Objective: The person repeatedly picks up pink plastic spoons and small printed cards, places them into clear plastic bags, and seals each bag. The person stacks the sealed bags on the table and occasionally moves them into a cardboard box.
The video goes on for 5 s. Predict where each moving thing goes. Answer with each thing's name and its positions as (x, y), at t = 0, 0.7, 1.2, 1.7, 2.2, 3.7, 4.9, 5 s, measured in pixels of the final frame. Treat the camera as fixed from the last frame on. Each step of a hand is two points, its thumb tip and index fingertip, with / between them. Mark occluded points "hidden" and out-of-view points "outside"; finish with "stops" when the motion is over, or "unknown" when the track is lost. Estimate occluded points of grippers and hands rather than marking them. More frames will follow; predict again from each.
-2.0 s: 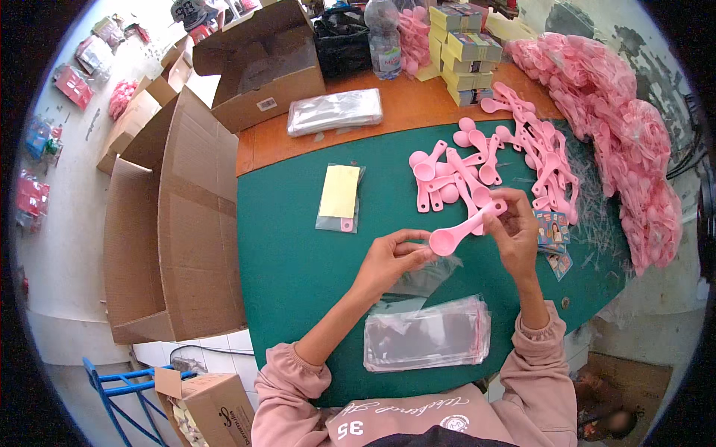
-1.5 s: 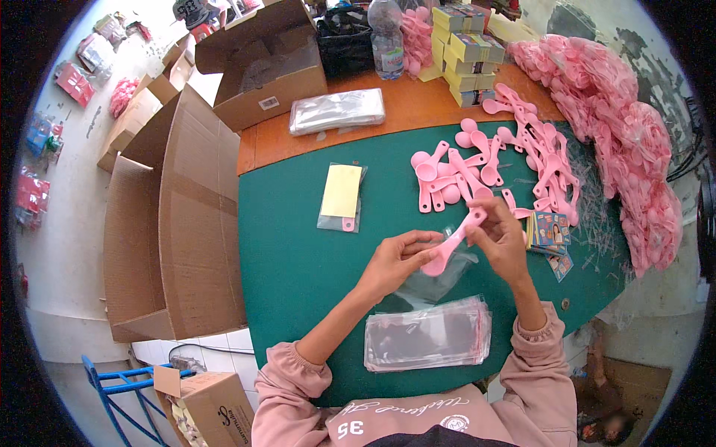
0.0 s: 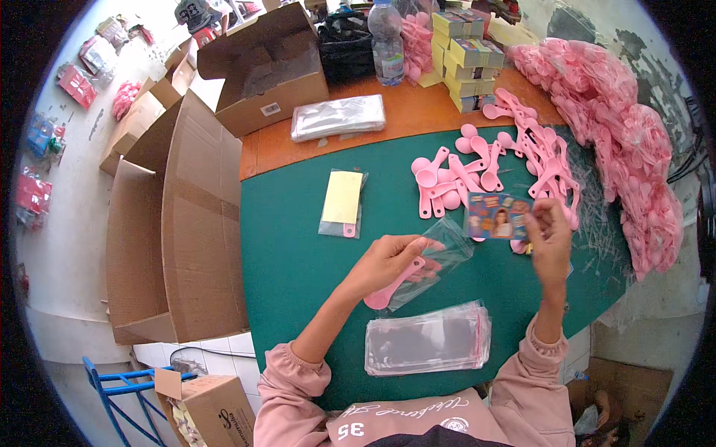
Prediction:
pink plastic spoon: (393, 285) (403, 300) (428, 280) (440, 246) hidden hidden hidden hidden
clear plastic bag: (423, 266) (419, 293) (439, 273) (448, 241) (406, 235) (406, 237) (364, 222) (359, 219)
printed card with yellow back: (498, 217) (429, 289) (437, 265) (442, 233) (404, 223) (403, 229) (363, 217) (358, 215)
left hand: (425, 241)/(437, 249) (444, 271)/(441, 235) (417, 284)/(431, 238) (406, 252)/(396, 213) (408, 274)/(387, 237) (395, 274)/(406, 264) (359, 255)/(357, 227) (348, 248)/(346, 222)
right hand: (530, 215)/(533, 209) (450, 279)/(453, 265) (456, 266)/(463, 260) (466, 239)/(467, 232) (425, 266)/(418, 240) (437, 274)/(433, 258) (457, 228)/(462, 211) (464, 220)/(470, 204)

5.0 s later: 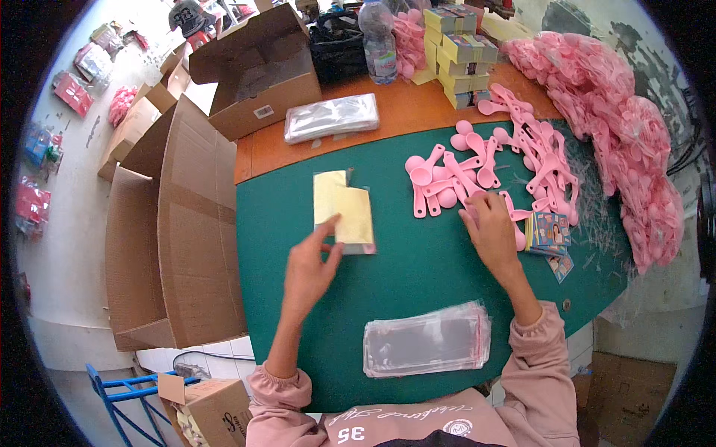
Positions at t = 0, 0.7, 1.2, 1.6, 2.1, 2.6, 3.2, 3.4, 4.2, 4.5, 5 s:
pink plastic spoon: (463, 198) (473, 231) (463, 238) (445, 257) (390, 283) (395, 283) (396, 287) (407, 292) (428, 279) (419, 216) hidden
clear plastic bag: hidden (435, 290) (422, 286) (431, 282) (417, 264) (420, 263) (416, 274) (424, 285) (441, 264) (429, 213) (403, 224)
printed card with yellow back: hidden hidden hidden (549, 231) (554, 227) (557, 225) (466, 248) (452, 269) (434, 258) (418, 200) (400, 211)
left hand: (344, 250)/(340, 223) (438, 284)/(436, 275) (429, 263)/(429, 244) (431, 257)/(438, 250) (410, 229)/(424, 237) (412, 232)/(423, 237) (420, 239)/(427, 244) (432, 257)/(436, 251) (409, 286)/(425, 235) (402, 252)/(388, 220) (395, 275)/(381, 242)
right hand: (460, 218)/(466, 202) (484, 209)/(475, 201) (479, 217)/(481, 207) (456, 232)/(463, 214) (522, 218)/(509, 211) (579, 219)/(586, 217) (488, 241)/(493, 233) (474, 262)/(480, 254) (463, 261)/(466, 255) (444, 231)/(445, 216) (413, 285)/(413, 275)

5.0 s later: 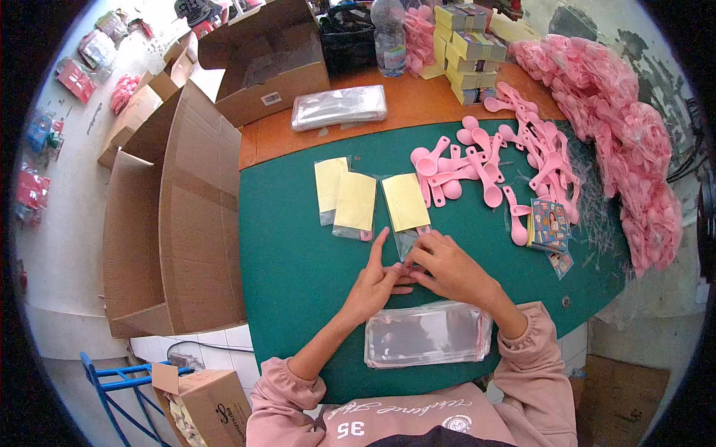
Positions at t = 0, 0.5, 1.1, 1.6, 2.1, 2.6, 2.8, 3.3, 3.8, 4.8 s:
pink plastic spoon: (484, 178) (484, 178) (484, 178) (484, 178) (484, 178) (484, 178) (484, 178) (484, 172) (506, 209) (463, 230)
clear plastic bag: (407, 215) (402, 220) (409, 227) (411, 220) (405, 223) (405, 224) (404, 224) (353, 198) stops
clear plastic bag: hidden hidden hidden hidden hidden hidden hidden hidden (430, 328) (423, 275)
printed card with yellow back: (405, 201) (401, 210) (407, 213) (410, 213) (406, 217) (405, 218) (405, 219) (353, 193) stops
left hand: (397, 266)/(384, 232) (394, 258)/(386, 232) (400, 265)/(407, 261) (395, 264)/(394, 256) (397, 259)/(392, 254) (395, 256)/(390, 243) (390, 254)/(389, 233) (439, 301)/(438, 281) (451, 311)/(452, 301) (426, 254)/(420, 237)
right hand: (415, 276)/(415, 265) (456, 264)/(461, 257) (430, 262)/(427, 240) (436, 258)/(441, 246) (430, 250)/(433, 246) (432, 241)/(434, 235) (433, 243)/(429, 226) (483, 183)/(489, 174) (503, 186)/(500, 178) (478, 212)/(487, 204)

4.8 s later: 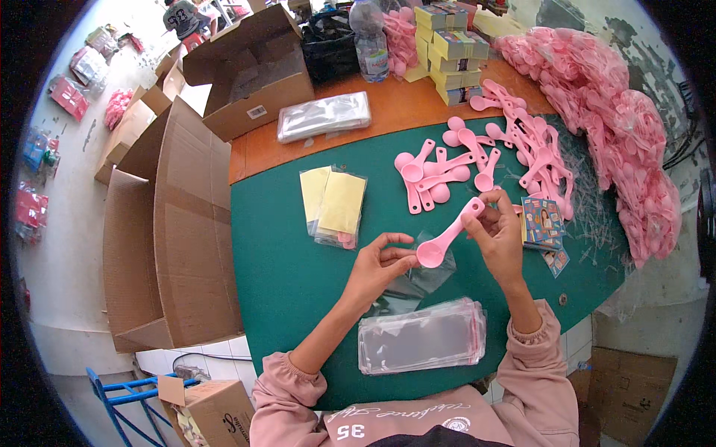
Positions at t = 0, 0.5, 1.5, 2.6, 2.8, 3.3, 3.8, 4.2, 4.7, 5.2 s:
pink plastic spoon: (449, 235) (438, 246) (382, 276) (391, 272) (386, 274) (372, 279) (382, 282) (410, 259) (419, 259) hidden
clear plastic bag: (414, 279) (422, 274) (402, 261) (398, 268) (392, 275) (398, 266) (401, 271) (423, 253) (430, 250) (394, 226)
printed card with yellow back: (541, 221) (541, 221) (532, 196) (429, 254) (414, 269) (425, 252) (422, 260) (418, 247) (421, 243) (389, 210)
left hand: (416, 259)/(410, 241) (417, 255)/(425, 262) (404, 227)/(420, 234) (416, 241)/(420, 233) (424, 253)/(424, 225) (405, 262)/(412, 232) (416, 264)/(423, 231) (394, 259)/(389, 220) (392, 256)/(389, 224) (390, 252)/(385, 226)
right hand: (466, 215)/(475, 206) (456, 228)/(470, 204) (550, 198)/(553, 189) (446, 236)/(447, 230) (428, 264)/(436, 254) (443, 243)/(442, 238) (429, 260)/(440, 248) (437, 251)/(447, 244) (443, 241)/(448, 237) (421, 272)/(413, 240)

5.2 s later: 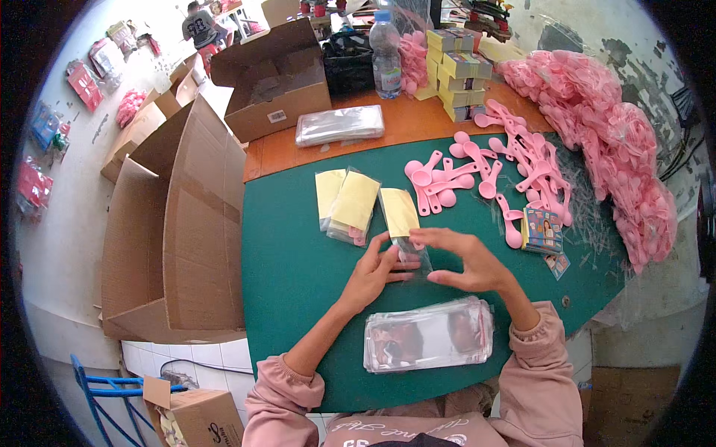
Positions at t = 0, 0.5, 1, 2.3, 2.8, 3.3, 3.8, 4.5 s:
pink plastic spoon: (452, 184) (452, 184) (452, 184) (452, 184) (452, 184) (452, 184) (451, 187) (475, 220)
clear plastic bag: (354, 205) (354, 205) (354, 205) (354, 205) (354, 205) (351, 204) (335, 171) (338, 172)
clear plastic bag: (404, 227) (407, 225) (406, 226) (408, 222) (405, 224) (392, 216) (292, 190) (294, 189)
printed card with yellow back: (355, 200) (355, 200) (355, 200) (355, 200) (355, 200) (352, 200) (335, 167) (339, 167)
printed card with yellow back: (399, 212) (405, 211) (406, 217) (407, 216) (404, 218) (392, 210) (291, 188) (295, 188)
sealed packet with yellow card: (327, 197) (327, 197) (327, 197) (327, 197) (327, 197) (327, 197) (311, 166) (313, 166)
left hand: (399, 253)/(394, 230) (403, 266)/(389, 235) (403, 267)/(392, 232) (405, 263)/(399, 258) (400, 257)/(386, 255) (385, 247)/(387, 224) (336, 199)/(333, 185) (442, 296)/(443, 289)
right hand: (431, 270)/(423, 239) (423, 277)/(416, 261) (417, 289)/(420, 280) (431, 249)/(434, 249) (430, 245)/(432, 238) (433, 240)/(426, 224) (454, 200)/(448, 186) (495, 193)/(495, 183)

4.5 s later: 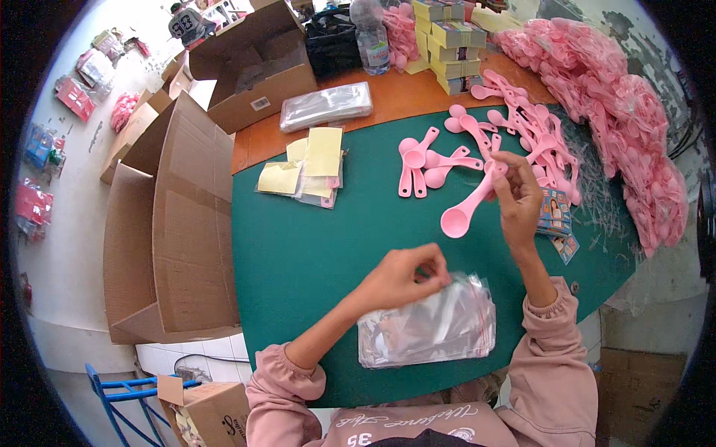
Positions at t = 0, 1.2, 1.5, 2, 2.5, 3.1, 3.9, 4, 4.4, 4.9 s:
pink plastic spoon: (472, 202) (456, 203) (451, 210) (437, 226) (398, 253) (390, 250) (396, 257) (397, 259) (404, 272) (423, 239)
clear plastic bag: (423, 313) (402, 264) (399, 266) (411, 259) (409, 248) (413, 231) (407, 247) (419, 246) (419, 263) (436, 231)
printed card with yellow back: (554, 210) (554, 210) (554, 210) (554, 210) (554, 210) (553, 204) (466, 213) (480, 202) (444, 251) (428, 225)
left hand: (440, 285)/(440, 277) (411, 232)/(413, 217) (411, 232)/(412, 216) (417, 229)/(423, 220) (413, 206)/(425, 219) (405, 192)/(420, 206) (420, 212)/(427, 224) (423, 212)/(430, 225) (435, 235)/(437, 231) (404, 241)/(414, 195)
right hand: (494, 171)/(493, 160) (487, 192)/(490, 175) (483, 195)/(486, 177) (465, 205)/(469, 185) (455, 236)/(436, 224) (567, 191)/(578, 186) (493, 200)/(491, 196) (496, 199)/(495, 195) (458, 240)/(463, 235) (458, 227)/(458, 212)

